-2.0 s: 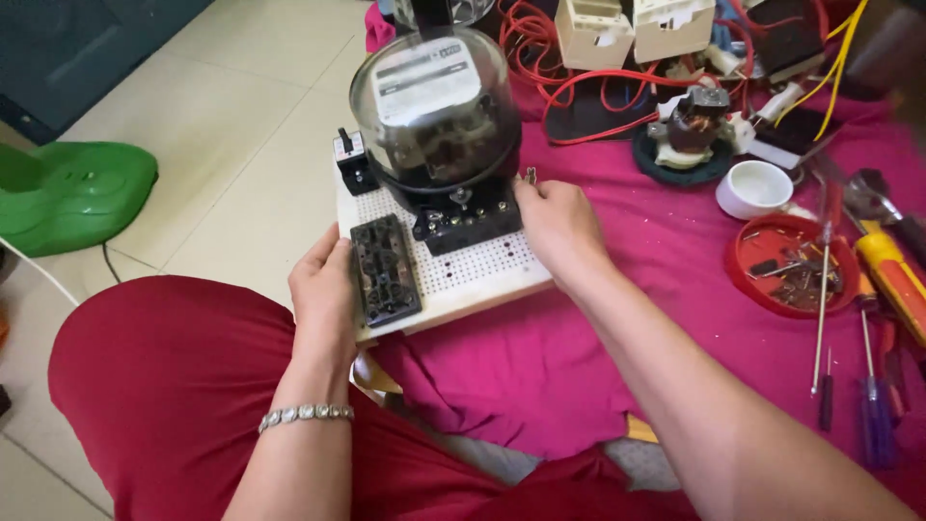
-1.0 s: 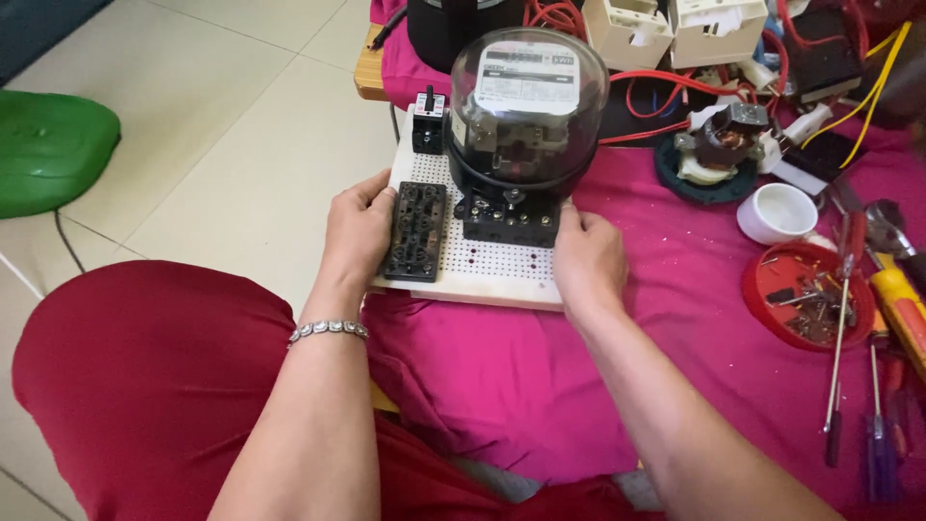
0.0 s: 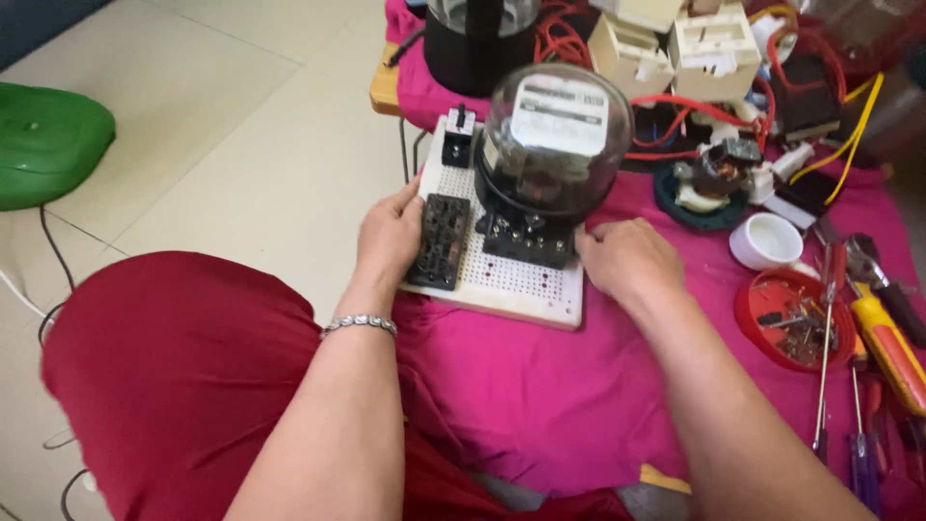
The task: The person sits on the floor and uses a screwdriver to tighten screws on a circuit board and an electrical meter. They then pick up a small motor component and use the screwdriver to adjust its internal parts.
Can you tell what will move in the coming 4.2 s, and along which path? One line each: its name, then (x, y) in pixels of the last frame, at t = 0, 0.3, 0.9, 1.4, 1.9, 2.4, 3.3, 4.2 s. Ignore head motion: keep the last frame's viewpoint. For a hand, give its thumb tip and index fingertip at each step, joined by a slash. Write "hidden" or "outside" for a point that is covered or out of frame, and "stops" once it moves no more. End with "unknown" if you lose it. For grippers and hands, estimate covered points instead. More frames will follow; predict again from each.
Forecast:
white board with electric meter: (506, 214) (508, 213) (505, 200) (501, 200) (519, 195) stops
red round lid of screws: (793, 320) (793, 320) (793, 320) (793, 320) (793, 320) (793, 320) (799, 305) (759, 339)
long red-handled screwdriver: (829, 321) (829, 321) (829, 321) (829, 321) (829, 321) (829, 321) (829, 321) (773, 356)
left hand: (419, 204)/(422, 183) (420, 198)/(422, 190) (412, 186)/(415, 189) (405, 186)/(407, 199) (580, 262)/(557, 192) (598, 313)/(594, 261) (642, 322)/(623, 262) (718, 357)/(717, 339)
right hand: (584, 234)/(591, 253) (579, 251)/(586, 252) (565, 267)/(577, 243) (561, 275)/(576, 242) (594, 330)/(617, 278) (615, 327)/(617, 290) (745, 332)/(749, 322) (776, 330)/(793, 344)

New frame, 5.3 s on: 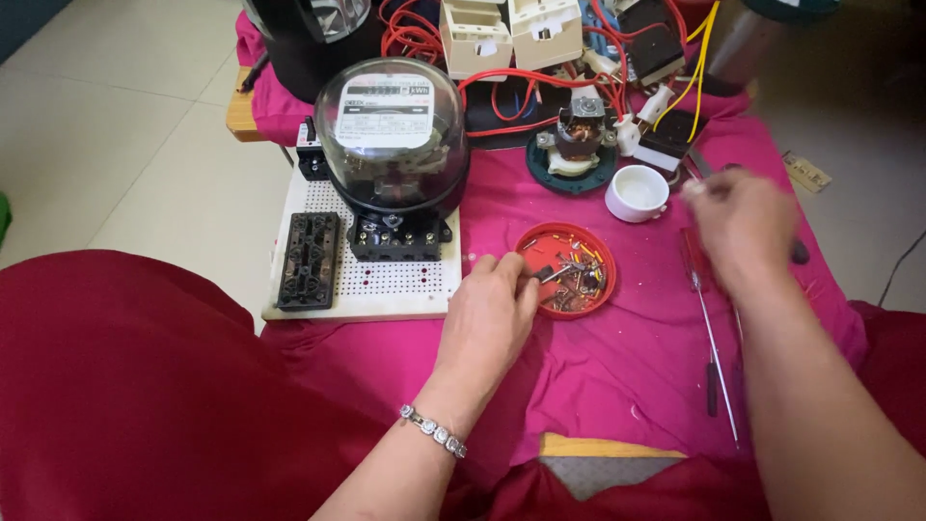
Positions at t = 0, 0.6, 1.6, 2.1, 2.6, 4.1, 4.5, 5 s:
red round lid of screws: (564, 271) (561, 268) (564, 268) (562, 262) (564, 262) (563, 389) (565, 410) (556, 435)
small white cup: (637, 194) (637, 194) (722, 165) (763, 130) (744, 141) stops
small white scrap: (694, 190) (703, 171) stops
pink cloth: (629, 289) (629, 289) (629, 289) (629, 289) (629, 289) (629, 289) (629, 289) (590, 287)
left hand: (535, 288)/(520, 281) (535, 287)/(517, 270) (528, 284)/(500, 232) (521, 268)/(514, 244) (527, 265)/(513, 238) (515, 320)/(530, 307) (512, 311)/(502, 302) (456, 405)/(471, 403)
right hand: (690, 192)/(707, 191) (742, 171)/(738, 161) (770, 170)/(759, 183) (806, 137)/(783, 146) (799, 134)/(791, 161) (716, 356)/(734, 363) (703, 399)/(724, 403) (651, 463)/(636, 453)

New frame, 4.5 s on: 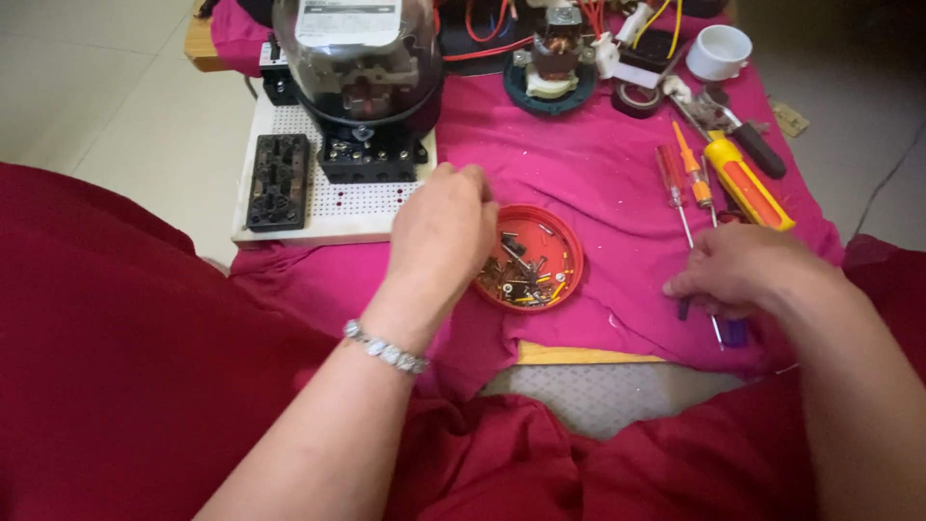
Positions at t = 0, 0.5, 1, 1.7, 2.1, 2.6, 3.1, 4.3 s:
red round lid of screws: (528, 259) (519, 280) (519, 280) (537, 234) (545, 232) (546, 231) (539, 217) (589, 267)
small motor on dark green round base: (550, 67) (550, 67) (550, 67) (550, 67) (550, 67) (550, 67) (557, 60) (645, 128)
pink cloth: (593, 210) (569, 202) (559, 207) (527, 173) (527, 174) (539, 188) stops
left hand: (486, 207)/(476, 201) (434, 306)/(450, 304) (420, 346)/(420, 328) (302, 336)/(308, 330) (346, 288)/(297, 290) (503, 211)/(483, 211) (481, 208)/(495, 180) (496, 251)/(480, 230)
right hand: (674, 293)/(694, 294) (622, 350)/(609, 344) (606, 342)/(623, 354) (577, 241)/(581, 225) (601, 221)/(620, 275) (602, 122)/(610, 129) (576, 92)/(597, 96) (676, 175)/(674, 164)

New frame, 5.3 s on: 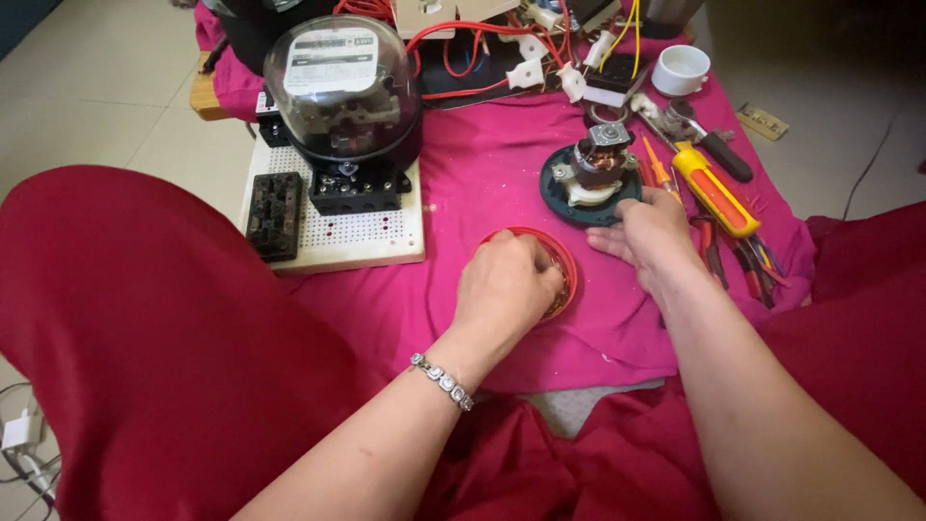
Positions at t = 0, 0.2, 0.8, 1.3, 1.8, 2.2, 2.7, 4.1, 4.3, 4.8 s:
red round lid of screws: (543, 276) (543, 276) (543, 276) (543, 276) (543, 276) (543, 276) (516, 273) (548, 274) stops
long red-handled screwdriver: hidden hidden hidden hidden hidden hidden hidden hidden (647, 205) (666, 170)
small motor on dark green round base: (593, 174) (591, 174) (592, 174) (592, 176) (593, 175) (594, 177) (592, 161) (491, 196) (463, 171) (465, 154)
left hand: (552, 272)/(542, 276) (542, 260)/(537, 263) (533, 261)/(542, 260) (501, 260)/(503, 264) (521, 282)/(521, 278) (510, 249)/(515, 246) (468, 260)/(471, 254) (474, 118)/(490, 133) (382, 134)/(473, 164) (409, 138)/(470, 146)
right hand: (625, 210)/(631, 191) (624, 210)/(630, 192) (624, 206)/(632, 190) (625, 207)/(632, 191) (626, 207)/(631, 191) (627, 207)/(633, 192) (625, 193)/(636, 177) (607, 161)/(606, 172) (639, 206)/(665, 206) (667, 151)/(670, 149)

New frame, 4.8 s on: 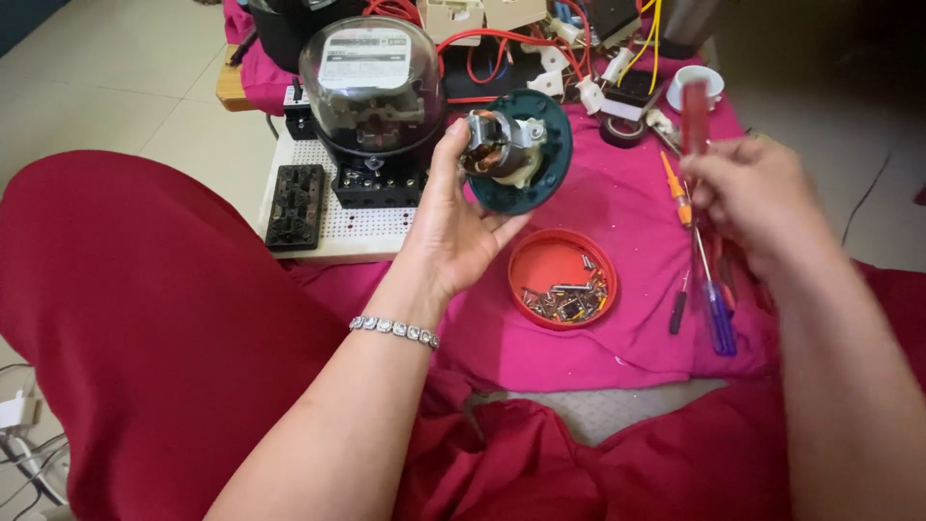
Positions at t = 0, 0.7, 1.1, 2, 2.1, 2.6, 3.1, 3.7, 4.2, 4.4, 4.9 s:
long red-handled screwdriver: (696, 181) (660, 244) (659, 328) (652, 333) (652, 333) (654, 334) (646, 342) (653, 336) (651, 334) (649, 343) (651, 347)
small motor on dark green round base: (509, 151) (512, 165) (509, 178) (520, 181) (519, 182) (525, 179) (529, 183) stops
left hand: (457, 132)/(505, 147) (492, 146)/(475, 150) (522, 173)/(471, 150) (555, 210)/(467, 147) (555, 211)/(468, 146) (565, 215)/(473, 143) (568, 221)/(480, 145) (564, 219)/(476, 142) (567, 224)/(479, 144) stops
right hand: (694, 164)/(697, 162) (665, 258)/(660, 226) (681, 359)/(655, 320) (674, 354)/(642, 318) (670, 354)/(641, 318) (686, 346)/(633, 319) (676, 355)/(627, 325) (654, 368)/(647, 322) (654, 376)/(644, 317) (673, 347)/(611, 327) (646, 359)/(634, 325)

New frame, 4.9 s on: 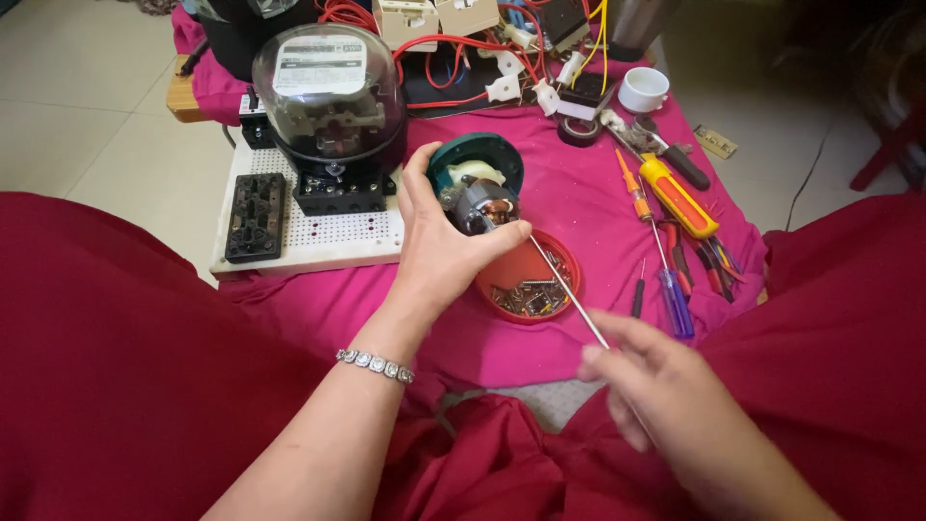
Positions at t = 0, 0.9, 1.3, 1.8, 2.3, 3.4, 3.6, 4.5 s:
right hand: (596, 352)/(587, 320) (597, 364)/(585, 315) (632, 330)/(608, 362) (618, 334)/(563, 324) (615, 322)/(562, 320) (638, 322)/(603, 339) (611, 358)/(600, 306) (605, 342)/(572, 333)

